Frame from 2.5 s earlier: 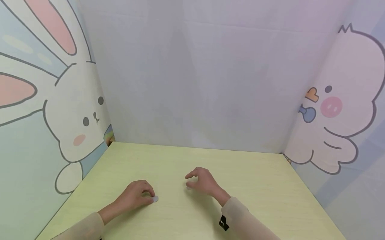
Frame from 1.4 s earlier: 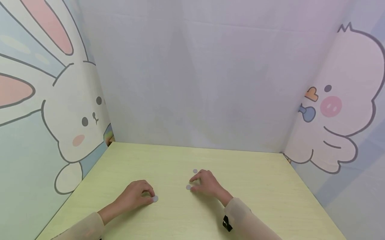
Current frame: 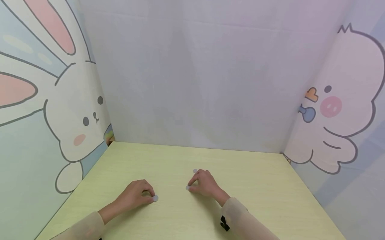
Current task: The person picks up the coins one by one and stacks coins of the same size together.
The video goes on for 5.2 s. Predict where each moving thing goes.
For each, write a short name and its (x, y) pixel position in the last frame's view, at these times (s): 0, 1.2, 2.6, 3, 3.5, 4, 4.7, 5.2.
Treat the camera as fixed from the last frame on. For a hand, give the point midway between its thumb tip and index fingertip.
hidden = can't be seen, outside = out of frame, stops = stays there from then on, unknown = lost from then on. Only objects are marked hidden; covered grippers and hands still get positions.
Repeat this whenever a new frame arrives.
small silver coin: (188, 188) (186, 191) (185, 197) (187, 199) stops
right hand: (188, 191) (186, 194) (185, 201) (187, 202) stops

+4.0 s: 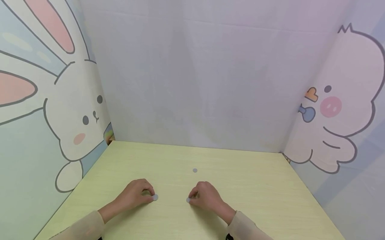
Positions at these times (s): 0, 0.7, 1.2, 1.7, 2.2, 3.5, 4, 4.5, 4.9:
left hand: (153, 201) (153, 201) (153, 201) (153, 201) (153, 201) (177, 199) (185, 201) stops

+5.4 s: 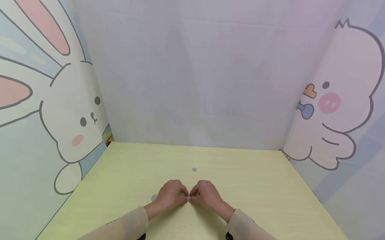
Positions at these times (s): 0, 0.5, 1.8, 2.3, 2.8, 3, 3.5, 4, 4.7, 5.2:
right hand: (190, 202) (190, 202) (190, 202) (192, 200) (203, 185) (205, 180) (201, 175) (198, 172) (195, 171) (195, 171)

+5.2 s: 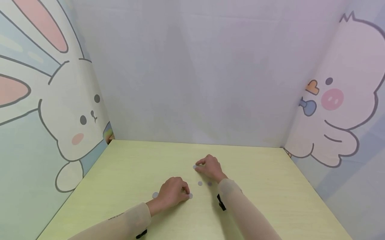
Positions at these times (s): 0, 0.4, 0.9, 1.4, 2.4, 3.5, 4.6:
small silver coin: (195, 167) (195, 167) (194, 166) (194, 166) (196, 169) (198, 177) (195, 192)
right hand: (196, 169) (195, 169) (195, 168) (194, 169) (197, 171) (199, 179) (197, 195)

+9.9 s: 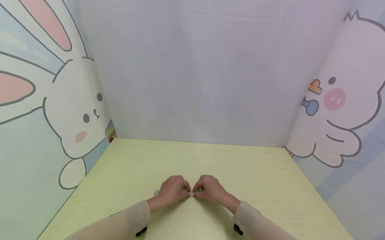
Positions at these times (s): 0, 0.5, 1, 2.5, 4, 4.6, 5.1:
right hand: (193, 197) (193, 197) (193, 197) (205, 184) (200, 182) stops

